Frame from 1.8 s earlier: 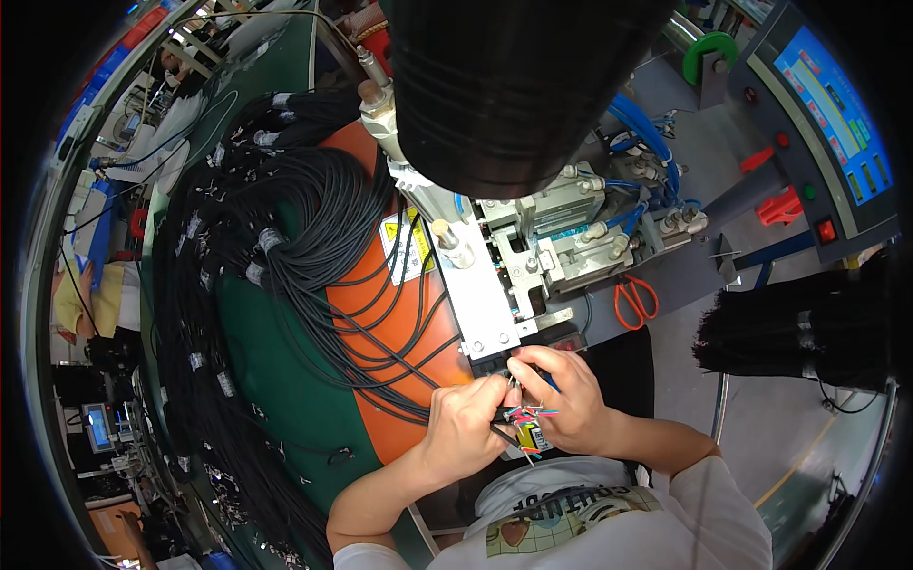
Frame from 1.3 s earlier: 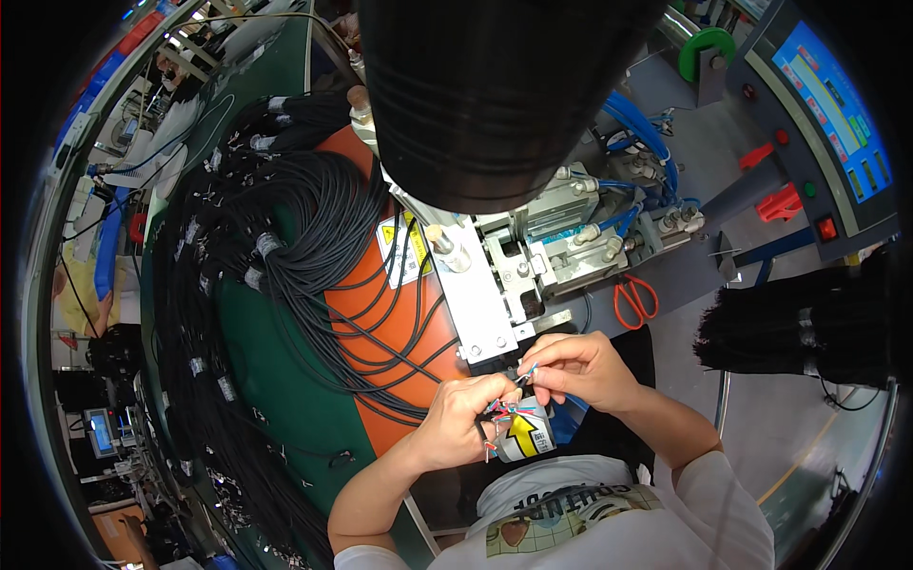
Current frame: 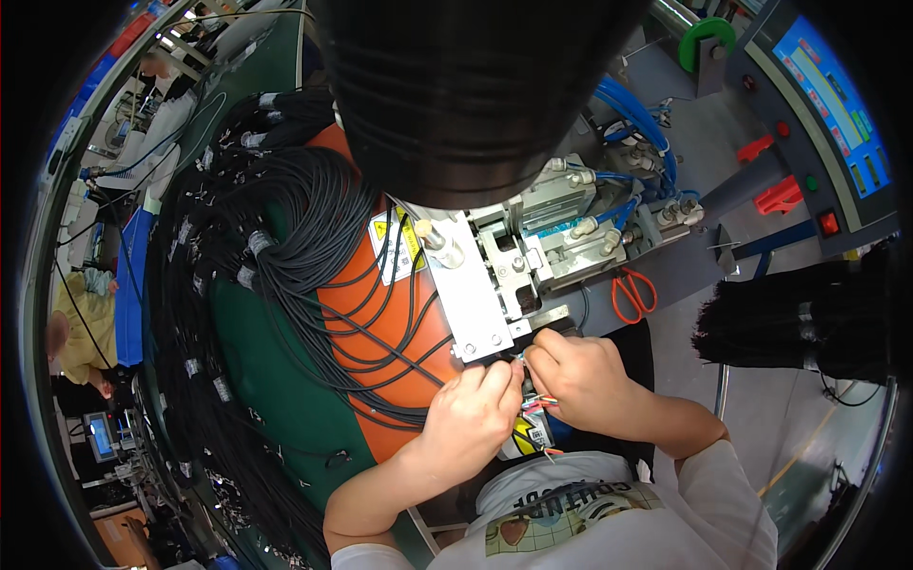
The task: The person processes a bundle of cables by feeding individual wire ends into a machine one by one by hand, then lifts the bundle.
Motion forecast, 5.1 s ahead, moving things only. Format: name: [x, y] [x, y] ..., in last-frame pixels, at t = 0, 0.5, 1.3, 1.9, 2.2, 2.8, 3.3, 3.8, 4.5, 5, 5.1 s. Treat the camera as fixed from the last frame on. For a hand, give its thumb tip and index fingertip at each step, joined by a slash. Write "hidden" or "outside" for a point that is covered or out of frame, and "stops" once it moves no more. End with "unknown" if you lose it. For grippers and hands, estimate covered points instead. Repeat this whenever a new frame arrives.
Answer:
left hand: [508, 402]/[518, 363] [458, 404]/[474, 377] [500, 406]/[511, 385] [508, 413]/[506, 398] [510, 419]/[508, 398] [504, 417]/[528, 373] [500, 413]/[519, 364] [505, 403]/[515, 366] [488, 417]/[514, 367] [489, 404]/[515, 360] [495, 401]/[521, 361]
right hand: [535, 373]/[538, 362] [534, 359]/[535, 352] [526, 389]/[518, 377] [537, 374]/[514, 368] [531, 377]/[518, 369] [536, 372]/[540, 365] [534, 376]/[535, 363] [532, 361]/[530, 351] [530, 363]/[535, 354] [533, 353]/[537, 348] [539, 355]/[541, 352]

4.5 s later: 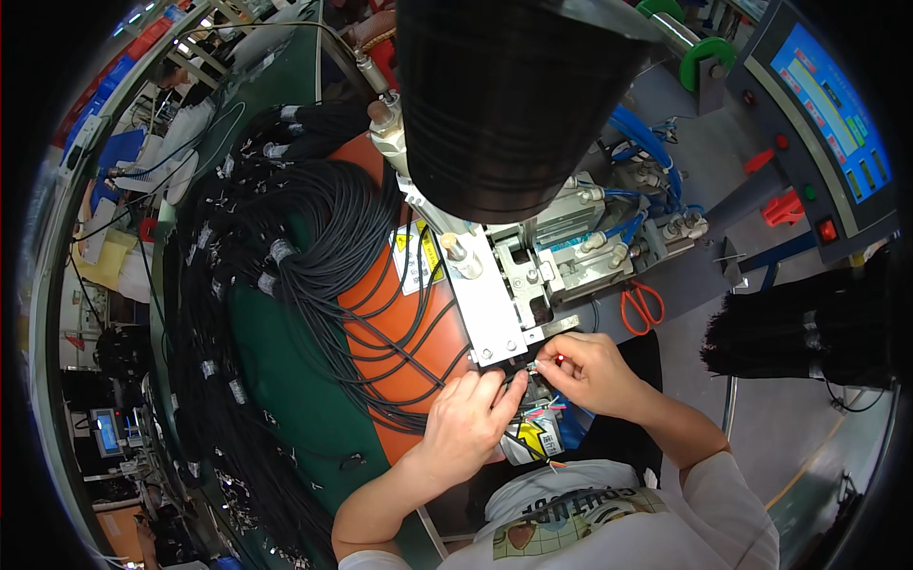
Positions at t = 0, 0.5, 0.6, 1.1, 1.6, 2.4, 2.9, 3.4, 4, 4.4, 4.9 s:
left hand: [499, 422]/[525, 374] [501, 410]/[527, 367] [506, 407]/[532, 368] [486, 397]/[487, 371] [516, 418]/[514, 387] [522, 399]/[516, 394] [526, 398]/[521, 395] [526, 409]/[521, 401] [505, 415]/[517, 370] [506, 414]/[524, 369] [512, 409]/[530, 372]
right hand: [541, 371]/[546, 362] [543, 361]/[547, 356] [549, 364]/[551, 361] [551, 396]/[537, 369] [554, 382]/[543, 375] [534, 397]/[522, 370] [550, 370]/[528, 373] [543, 382]/[536, 380] [546, 372]/[549, 367] [542, 374]/[544, 366] [546, 372]/[545, 360]

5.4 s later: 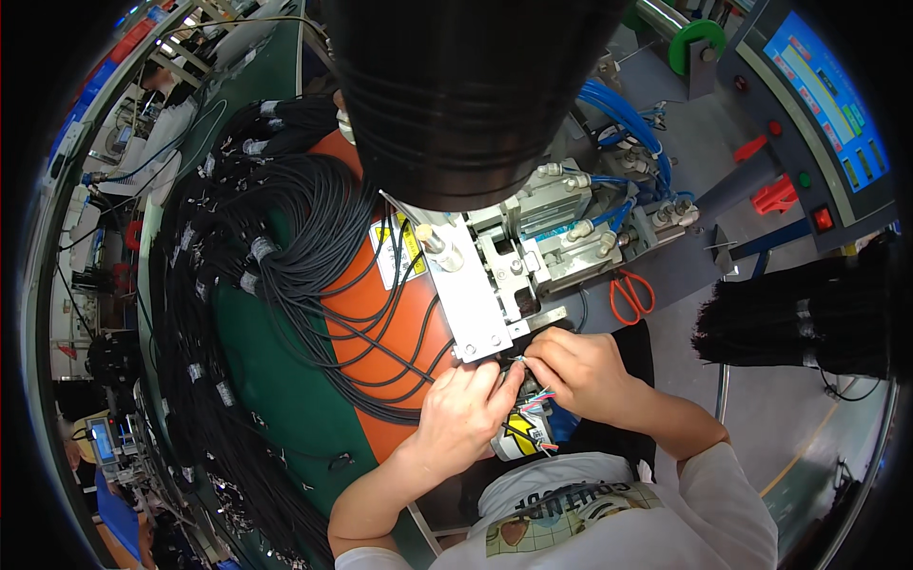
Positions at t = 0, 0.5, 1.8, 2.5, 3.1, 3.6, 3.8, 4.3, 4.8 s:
left hand: [504, 404]/[520, 367] [456, 404]/[467, 370] [511, 414]/[511, 395] [498, 408]/[509, 362] [504, 418]/[525, 363] [490, 402]/[516, 368] [463, 405]/[476, 377] [496, 422]/[499, 398] [516, 403]/[502, 407]
right hand: [533, 364]/[538, 357] [542, 368]/[543, 352] [537, 378]/[520, 373] [535, 367]/[538, 362] [536, 370]/[538, 361] [535, 359]/[536, 351] [533, 362]/[537, 354] [527, 391]/[512, 392] [523, 402]/[513, 370]

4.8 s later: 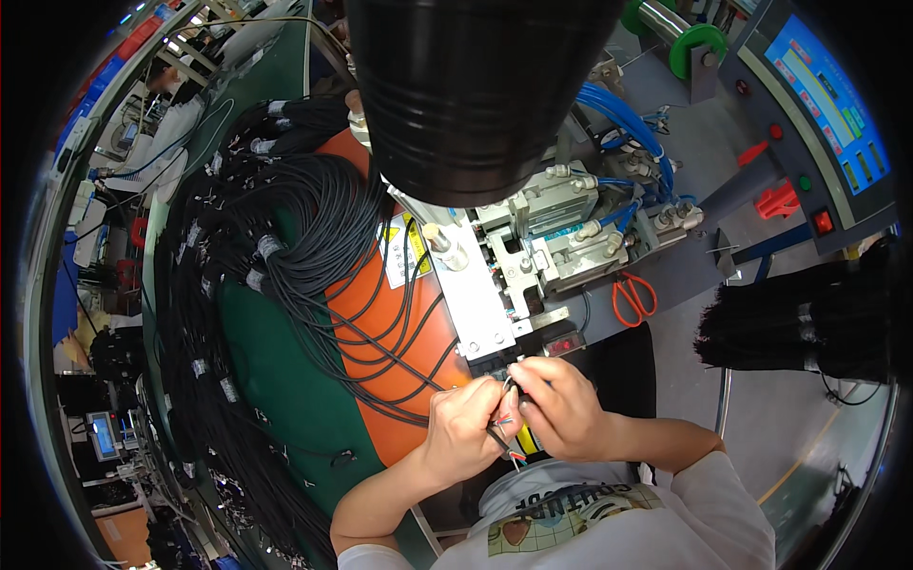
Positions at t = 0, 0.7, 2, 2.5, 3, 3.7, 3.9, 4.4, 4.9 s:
left hand: [518, 403]/[504, 407] [523, 404]/[512, 402] [489, 404]/[503, 373] [491, 395]/[486, 375] [515, 395]/[513, 384] [511, 396]/[506, 391] stops
right hand: [524, 402]/[515, 370] [533, 377]/[534, 370] [538, 359]/[542, 355] [510, 408]/[502, 395] [523, 389]/[515, 374] [535, 376]/[519, 365] stops

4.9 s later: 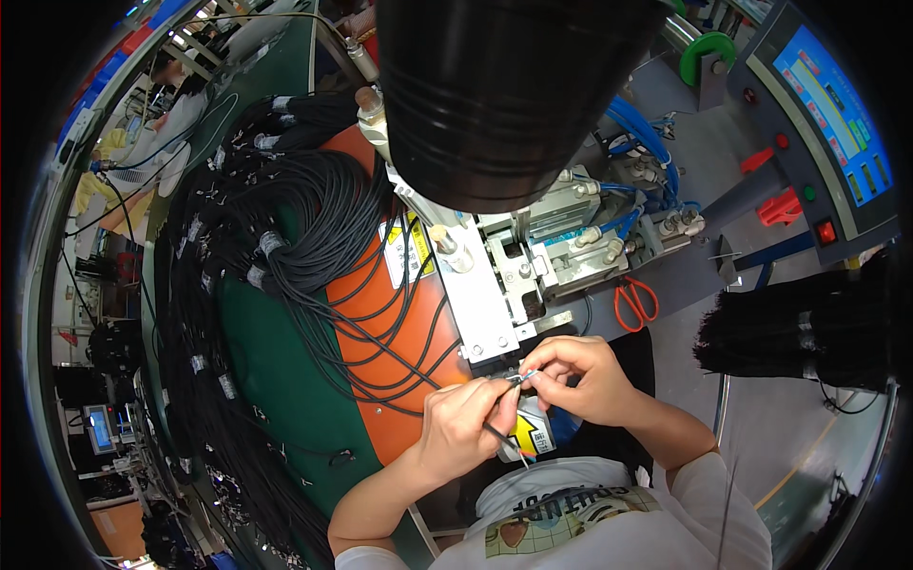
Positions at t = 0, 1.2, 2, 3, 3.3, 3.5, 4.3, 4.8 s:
bundle of black cables: [357, 362] [355, 364] [356, 363] [355, 364] [355, 365] [354, 363] [359, 353] [354, 340]
left hand: [512, 399]/[506, 396] [509, 396]/[504, 402] [513, 398]/[509, 392] [511, 404]/[527, 365] [510, 409]/[526, 366] [501, 404]/[524, 366] [496, 399]/[499, 387] [522, 397]/[529, 380]
right hand: [533, 383]/[524, 374] [526, 384]/[523, 370] [536, 384]/[538, 376] [543, 365]/[541, 357] [537, 366]/[539, 358] [539, 362]/[541, 352] [533, 383]/[519, 367] [548, 383]/[550, 373]

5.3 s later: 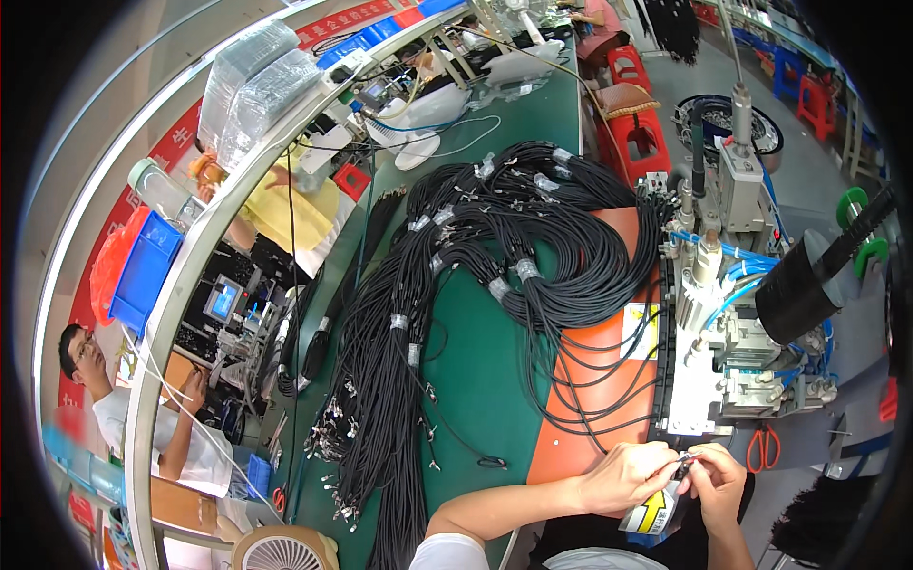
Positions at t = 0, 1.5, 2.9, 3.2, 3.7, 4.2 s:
left hand: [669, 472]/[674, 463] [662, 469]/[654, 471] [647, 485]/[674, 459] stops
right hand: [690, 468]/[691, 458] [670, 467]/[672, 462] [680, 465]/[684, 457] stops

